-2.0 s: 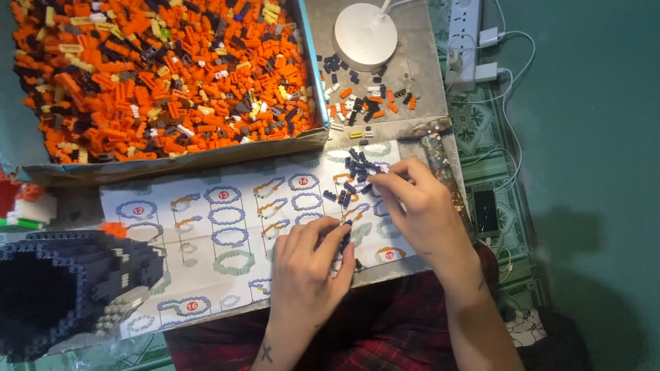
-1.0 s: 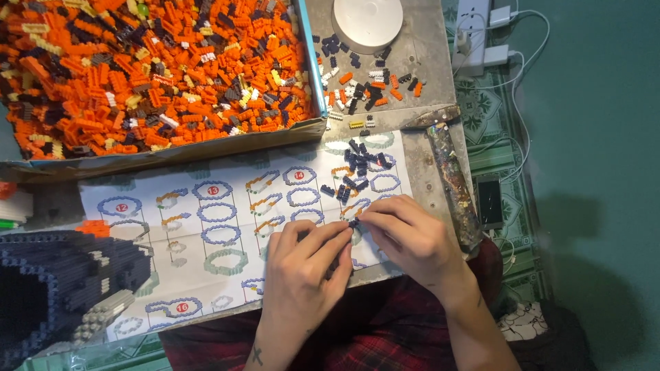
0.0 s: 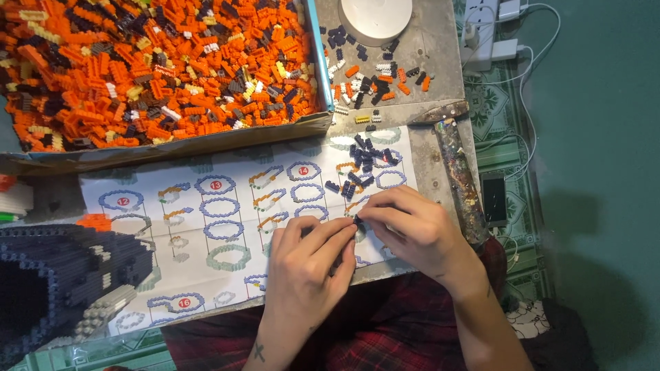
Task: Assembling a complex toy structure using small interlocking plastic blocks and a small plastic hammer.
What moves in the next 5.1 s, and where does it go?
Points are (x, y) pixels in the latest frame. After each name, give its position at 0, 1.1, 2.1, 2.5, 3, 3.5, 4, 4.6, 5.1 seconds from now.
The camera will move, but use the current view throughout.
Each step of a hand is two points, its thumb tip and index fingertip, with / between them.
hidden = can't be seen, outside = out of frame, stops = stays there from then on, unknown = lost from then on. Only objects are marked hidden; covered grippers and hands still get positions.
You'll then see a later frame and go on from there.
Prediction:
small dark navy block: (332, 187) (332, 187) (391, 221) (378, 218) (368, 217) hidden hidden hidden hidden
right hand: (366, 219)/(362, 211) (368, 225)/(361, 216) (390, 231)/(393, 224) (381, 224)/(385, 217) (373, 223)/(375, 216) (374, 221)/(375, 216) (373, 221)/(373, 215) (373, 221)/(372, 215) (373, 224)/(368, 219)

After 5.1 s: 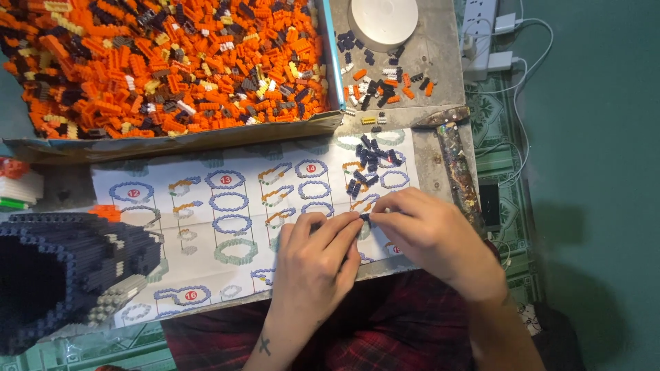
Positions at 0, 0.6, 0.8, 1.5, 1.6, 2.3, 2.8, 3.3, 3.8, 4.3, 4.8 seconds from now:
dark navy block chain assembly: (364, 217) (363, 232) (363, 231) (361, 233) (361, 234) (361, 232) stops
small dark navy block: hidden (373, 181) (385, 216) (376, 223) (389, 228) (391, 227) (371, 227) hidden hidden hidden hidden
left hand: (352, 242)/(361, 219) (356, 239)/(357, 228) (355, 239)/(355, 231) (356, 237)/(354, 232) (357, 238)/(355, 233) (360, 237)/(358, 232) (357, 237)/(357, 232) (357, 236)/(356, 231) (358, 237)/(357, 232) (356, 237)/(353, 239) (356, 238)/(357, 226)
right hand: (377, 222)/(373, 216) (379, 179)/(380, 172) (382, 228)/(387, 211) (380, 226)/(379, 214) (386, 233)/(391, 221) (389, 232)/(391, 223) (376, 229)/(376, 225) (373, 227)/(373, 224) (373, 229)/(372, 225) (368, 233)/(368, 225) (397, 207)/(398, 191)

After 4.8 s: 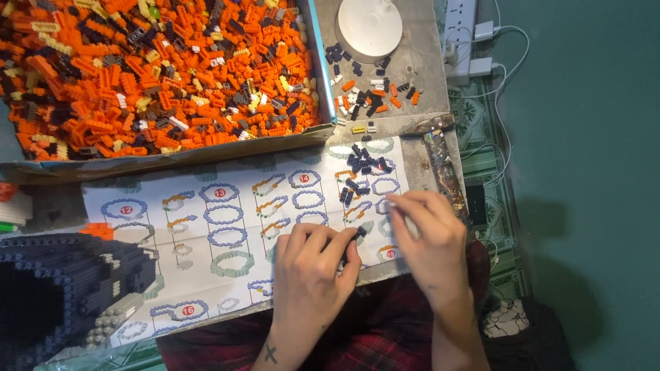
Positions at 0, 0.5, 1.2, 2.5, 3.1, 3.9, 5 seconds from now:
small dark navy block: hidden (389, 207) (383, 221) (363, 228) hidden hidden hidden
right hand: (391, 212)/(391, 196) (398, 213)/(395, 206) (391, 230)/(388, 226) (367, 232)/(367, 223) (367, 236)/(363, 226) (369, 238)/(363, 226) (382, 213)/(380, 202)

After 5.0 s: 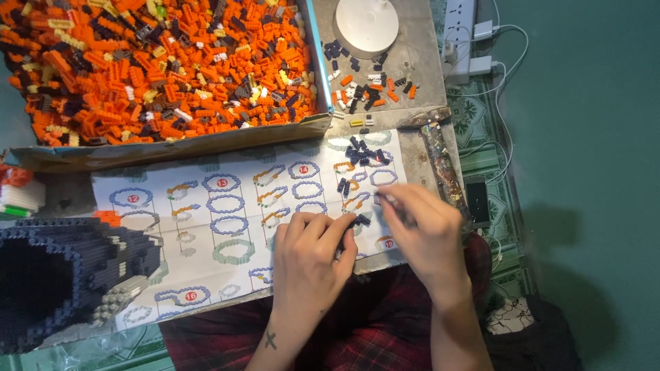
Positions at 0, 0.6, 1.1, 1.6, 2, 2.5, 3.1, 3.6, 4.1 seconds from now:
small dark navy block: (378, 196) (380, 217) (375, 220) (372, 218) (370, 218) (370, 219) hidden hidden hidden
right hand: (380, 203)/(377, 191) (385, 223)/(383, 217) (380, 226)/(378, 221) (380, 224)/(377, 217) (378, 223)/(375, 217) (378, 223)/(375, 218) (378, 222)/(374, 217) (377, 222)/(374, 216) (403, 216)/(389, 206)

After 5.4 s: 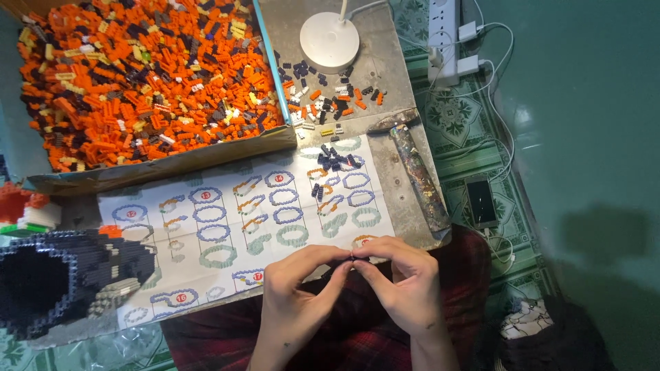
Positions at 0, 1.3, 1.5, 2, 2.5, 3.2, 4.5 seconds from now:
dark navy block chain assembly: (345, 261) (312, 214) (313, 213) (319, 221) (324, 224) stops
small dark navy block: (320, 194) (320, 196) (318, 201) (333, 211) (330, 221) (330, 224) hidden
left hand: (350, 263)/(352, 256) (307, 218)/(303, 209) (306, 219)/(303, 210) (312, 229)/(309, 220) (317, 231)/(314, 225) stops
right hand: (352, 262)/(354, 255) (332, 203)/(331, 188) (325, 205)/(326, 196) (336, 224)/(338, 213) (341, 226)/(337, 221) (340, 227)/(337, 224) (337, 230)/(334, 222)

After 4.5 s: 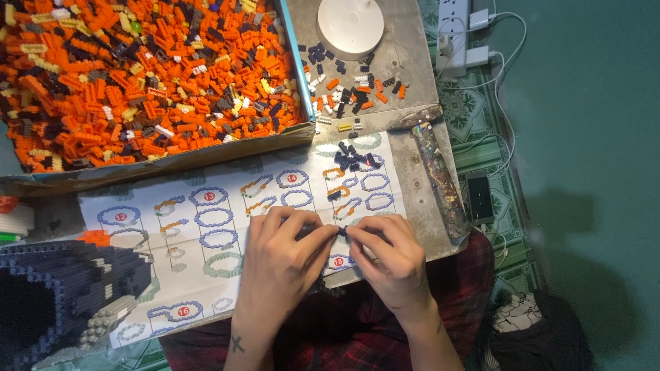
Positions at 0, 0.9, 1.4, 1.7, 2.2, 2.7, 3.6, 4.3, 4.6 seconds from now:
small dark navy block: hidden (370, 158) (380, 230) (360, 234) (357, 233) (357, 233) hidden hidden hidden
small dark navy block: hidden hidden hidden hidden hidden hidden (371, 162) (373, 159) (389, 230)
right hand: (352, 237)/(351, 229) (370, 165)/(371, 157) (382, 235)/(383, 226) (361, 240)/(363, 234) (359, 237)/(361, 233) (358, 237)/(360, 233) (356, 238)/(356, 234) (381, 161)/(378, 153) (394, 242)/(391, 231)

